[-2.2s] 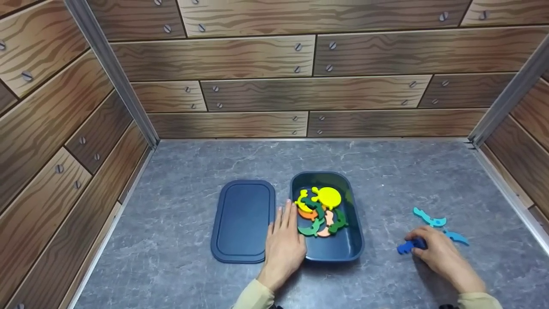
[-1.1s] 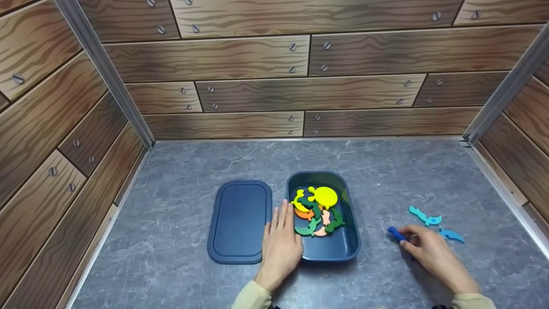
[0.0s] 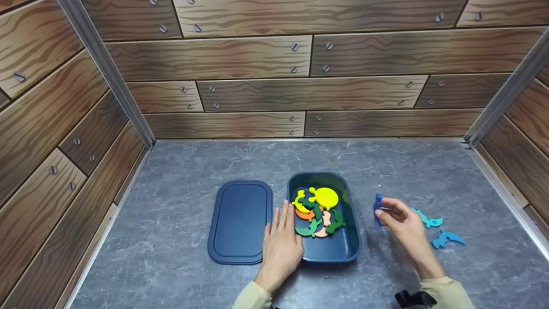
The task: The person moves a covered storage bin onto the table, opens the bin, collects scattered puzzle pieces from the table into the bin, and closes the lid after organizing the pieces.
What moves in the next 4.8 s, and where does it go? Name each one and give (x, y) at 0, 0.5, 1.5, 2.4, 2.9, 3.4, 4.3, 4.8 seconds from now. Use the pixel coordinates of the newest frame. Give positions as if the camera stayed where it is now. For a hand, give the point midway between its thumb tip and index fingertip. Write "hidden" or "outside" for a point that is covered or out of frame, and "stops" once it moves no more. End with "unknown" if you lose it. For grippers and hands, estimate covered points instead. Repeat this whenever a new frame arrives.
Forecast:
dark blue puzzle piece: (377, 210) (372, 203) (352, 197) (324, 206) (317, 212) (325, 213) stops
right hand: (382, 207) (378, 202) (358, 197) (330, 208) (327, 209) (341, 212) (396, 215) (422, 218)

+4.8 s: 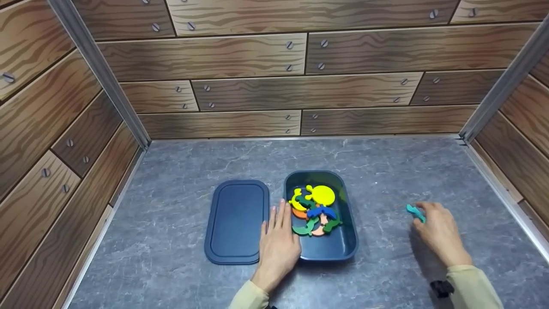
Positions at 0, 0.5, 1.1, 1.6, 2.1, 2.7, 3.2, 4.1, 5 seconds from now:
turquoise puzzle piece: (419, 215) (415, 215) (415, 215) (414, 214) (412, 216) (405, 218) (398, 216) (377, 198) (353, 187)
right hand: (419, 215) (420, 218) (420, 219) (420, 221) (416, 222) (409, 221) (402, 221) (382, 199) (358, 191)

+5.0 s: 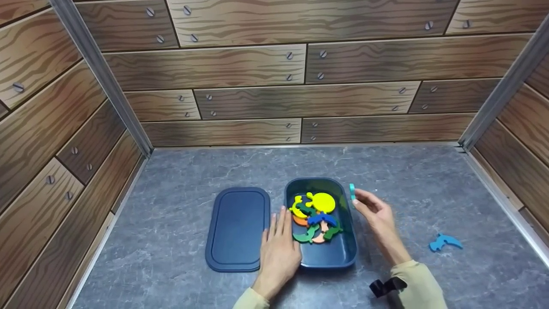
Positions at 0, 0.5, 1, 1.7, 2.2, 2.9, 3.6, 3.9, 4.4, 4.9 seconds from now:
turquoise puzzle piece: (353, 194) (335, 194) (318, 201) (308, 216) stops
sky blue puzzle piece: (445, 240) (445, 240) (445, 240) (445, 240) (445, 240) (445, 240) (445, 240) (445, 240) (436, 247) (429, 247)
right hand: (358, 198) (343, 198) (325, 204) (316, 209) (334, 205) (379, 215) (418, 228) (433, 234) (439, 246) (433, 250)

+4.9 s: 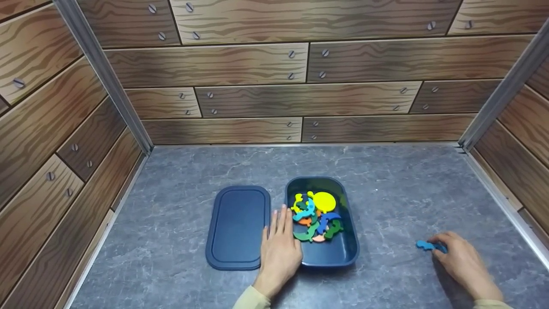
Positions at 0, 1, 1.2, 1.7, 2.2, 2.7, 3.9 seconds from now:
sky blue puzzle piece: (431, 246) (387, 239) (377, 235) (364, 215) (346, 202) (329, 201) (311, 208)
right hand: (433, 250) (393, 243) (382, 238) (370, 219) (353, 208) (337, 206) (320, 211)

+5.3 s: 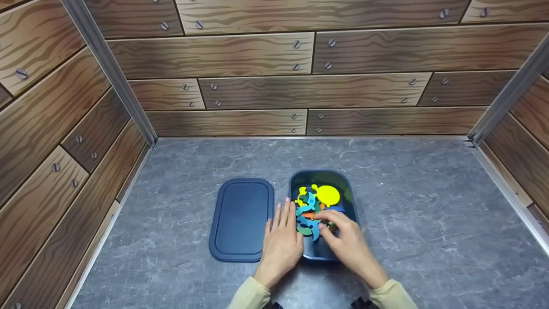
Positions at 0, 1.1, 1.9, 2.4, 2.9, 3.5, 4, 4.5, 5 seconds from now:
dark blue bin lid: (243, 219) (243, 219) (241, 220) (240, 221) (238, 223) (235, 221) (245, 213) (270, 211) (293, 208)
left hand: (303, 218) (239, 227) (226, 235) (225, 235) (219, 233) (210, 235) (218, 227) (243, 228) (266, 226)
right hand: (320, 222) (270, 245) (266, 255) (263, 252) (265, 245) (271, 238) (281, 232) (307, 229) (330, 226)

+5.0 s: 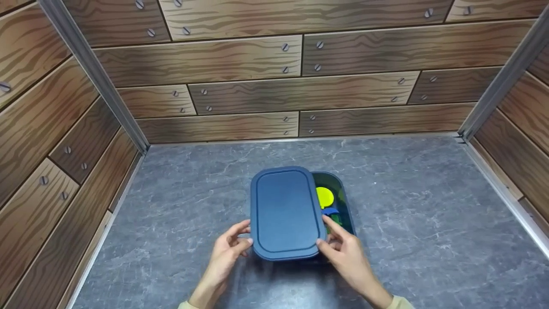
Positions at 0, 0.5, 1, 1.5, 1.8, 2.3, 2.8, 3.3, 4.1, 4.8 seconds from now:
dark blue bin lid: (287, 212) (309, 211) (316, 213) stops
left hand: (260, 231) (283, 229) (292, 232) (293, 233) (294, 233) (294, 234) (294, 235) (297, 229) (308, 205) (317, 201)
right hand: (325, 228) (346, 228) (355, 230) (356, 233) (356, 234) (355, 235) (355, 235) (354, 226) (332, 199) unknown

